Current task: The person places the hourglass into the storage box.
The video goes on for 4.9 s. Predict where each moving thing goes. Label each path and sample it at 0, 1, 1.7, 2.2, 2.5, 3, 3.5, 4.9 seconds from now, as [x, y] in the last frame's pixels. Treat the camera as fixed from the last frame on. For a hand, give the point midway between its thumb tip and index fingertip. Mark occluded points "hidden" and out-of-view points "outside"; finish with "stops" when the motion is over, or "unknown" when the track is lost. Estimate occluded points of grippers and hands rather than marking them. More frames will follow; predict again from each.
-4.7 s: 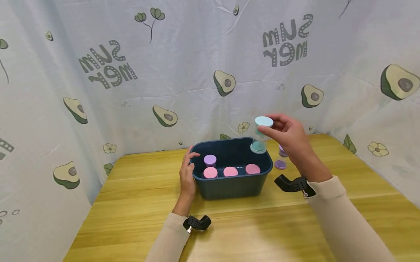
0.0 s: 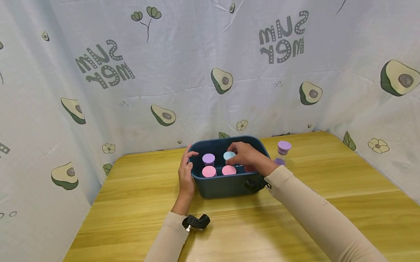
right hand: [235, 158] [237, 143] [241, 142] [261, 132] [272, 129] [283, 128] [294, 127] [292, 141]

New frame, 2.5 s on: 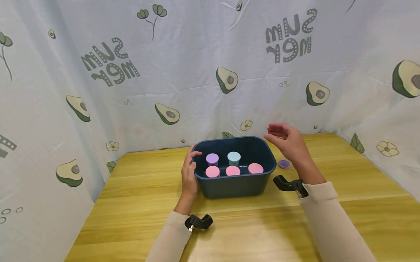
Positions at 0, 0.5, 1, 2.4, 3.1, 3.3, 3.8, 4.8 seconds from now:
purple hourglass: [286, 156] [286, 156] [286, 156] [286, 152] [286, 155] [287, 155] [287, 154] [288, 146]
right hand: [277, 130] [289, 129] [300, 128] [298, 142] [298, 146] [298, 146] [299, 145] [299, 136]

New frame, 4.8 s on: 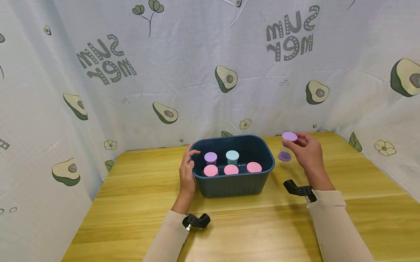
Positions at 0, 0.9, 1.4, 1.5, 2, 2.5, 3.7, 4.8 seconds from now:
purple hourglass: [287, 147] [286, 143] [286, 141] [285, 140] [282, 138] [273, 137] [257, 143] [257, 146]
right hand: [299, 137] [300, 131] [299, 129] [298, 128] [293, 127] [286, 127] [268, 134] [266, 137]

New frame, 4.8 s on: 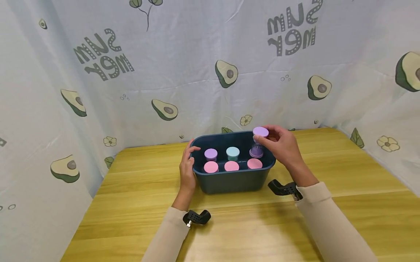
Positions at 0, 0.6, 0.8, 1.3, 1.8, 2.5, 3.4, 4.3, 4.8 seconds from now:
purple hourglass: [259, 143] [257, 145] [255, 147] [254, 150] [253, 151] [251, 152] [253, 156] stops
right hand: [268, 133] [265, 136] [264, 138] [262, 141] [262, 144] [260, 145] [262, 150] [261, 154] [261, 151]

